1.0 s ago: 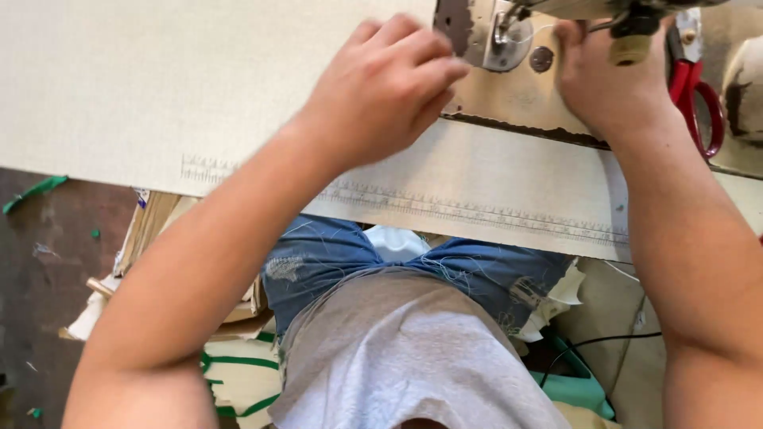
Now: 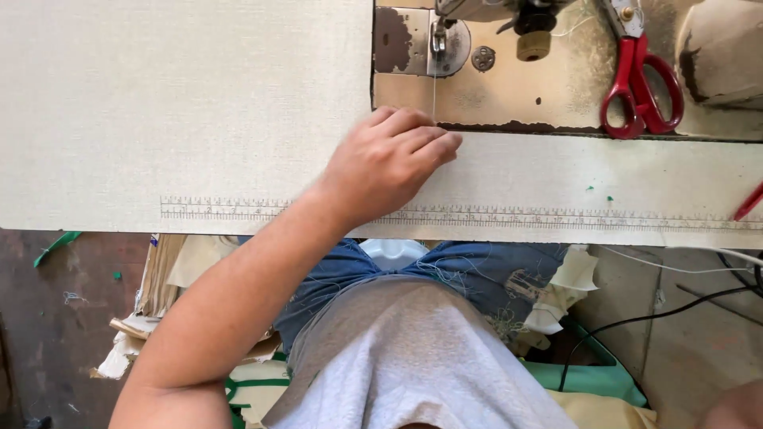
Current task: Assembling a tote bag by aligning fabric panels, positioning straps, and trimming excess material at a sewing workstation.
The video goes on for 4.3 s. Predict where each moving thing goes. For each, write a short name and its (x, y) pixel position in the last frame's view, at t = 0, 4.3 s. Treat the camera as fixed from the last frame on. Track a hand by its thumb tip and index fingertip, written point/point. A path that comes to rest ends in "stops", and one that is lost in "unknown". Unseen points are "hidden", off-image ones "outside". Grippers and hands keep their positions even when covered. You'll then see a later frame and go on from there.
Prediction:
left hand: (452, 152)/(459, 140) (138, 288)/(137, 299)
right hand: (596, 324)/(587, 316) (379, 192)/(386, 174)

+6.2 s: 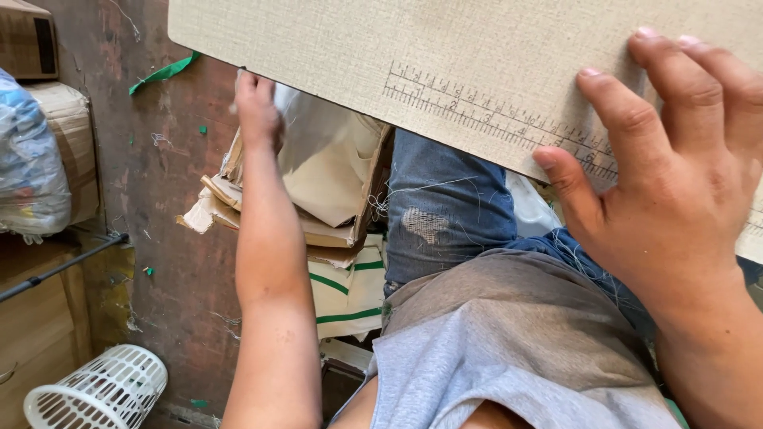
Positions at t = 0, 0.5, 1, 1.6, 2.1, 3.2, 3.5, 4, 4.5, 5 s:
folded cream fabric panel: (328, 185) (328, 185) (328, 185) (258, 129) (248, 134) (127, 214) (166, 268) (269, 355) (540, 64) outside
cream fabric piece: (304, 122) (315, 108) (326, 95) stops
left hand: (269, 80)/(268, 83) (318, 123)/(304, 130) (328, 193)/(311, 204) (349, 198)/(350, 190) (344, 192)/(344, 192) (304, 206)/(291, 220) (240, 221)/(243, 208) outside outside outside
right hand: (541, 150)/(594, 78) (514, 164)/(572, 80) (613, 189)/(632, 164) (629, 193)/(641, 171) (669, 201)/(662, 203) (566, 157)/(564, 154) (528, 166)/(563, 103) (367, 408)/(226, 352) (754, 40)/outside (744, 153)/outside

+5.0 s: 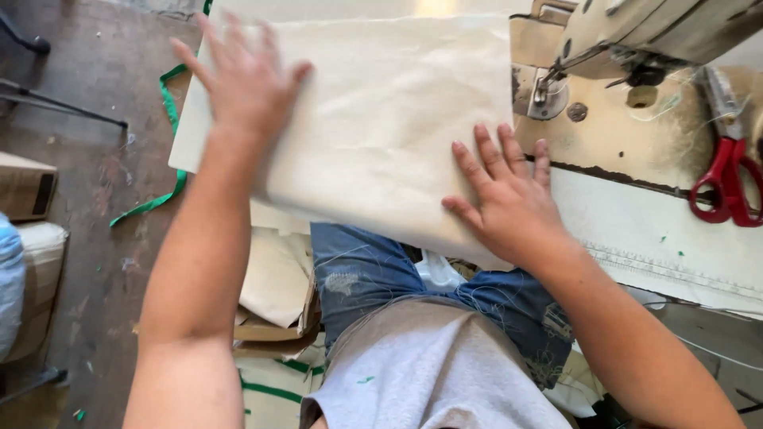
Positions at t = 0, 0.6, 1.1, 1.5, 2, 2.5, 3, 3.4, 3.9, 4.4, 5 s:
folded cream fabric panel: (381, 131) (365, 230) (354, 83) (344, 150) (381, 181) (504, 234) (529, 235) (527, 236) (510, 227) (492, 220) (455, 205)
left hand: (323, 86)/(289, 35) (215, 246)/(231, 231) (150, 118)/(180, 103) (439, 143)/(440, 89) (497, 165)/(462, 171) (530, 212)/(525, 204) (506, 200)/(502, 131) (496, 195)/(486, 130) (480, 190)/(460, 132) (460, 172)/(434, 119) (553, 203)/(552, 198)
right hand: (446, 198)/(455, 142) (522, 267)/(513, 252) (542, 159)/(525, 161) (464, 302)/(449, 268) (583, 287)/(600, 253) (558, 264)/(550, 257) (623, 246)/(635, 233) (631, 240)/(634, 228) (615, 234)/(638, 217) (602, 214)/(620, 204) (598, 197)/(612, 182)

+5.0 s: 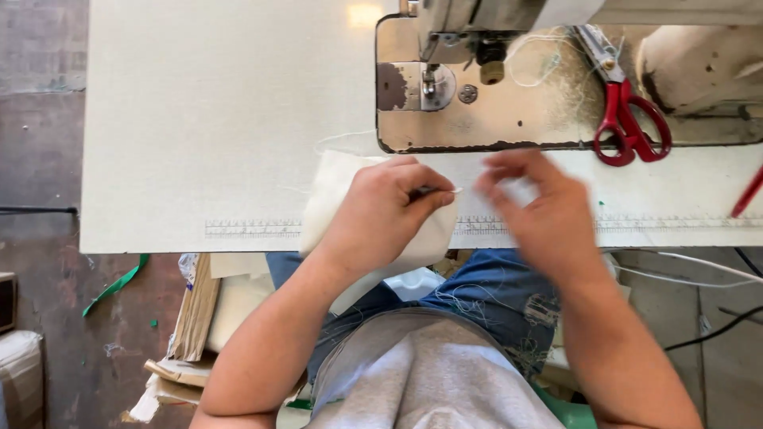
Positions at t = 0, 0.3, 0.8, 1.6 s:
red-handled scissors: (619, 98) (619, 98) (563, 263) (572, 218)
left hand: (451, 194)/(451, 188) (438, 188)/(438, 191) (439, 197)/(439, 197) (378, 191)/(364, 149)
right hand: (503, 173)/(511, 156) (614, 140)/(641, 113) (550, 303)/(580, 300) (551, 259)/(583, 262)

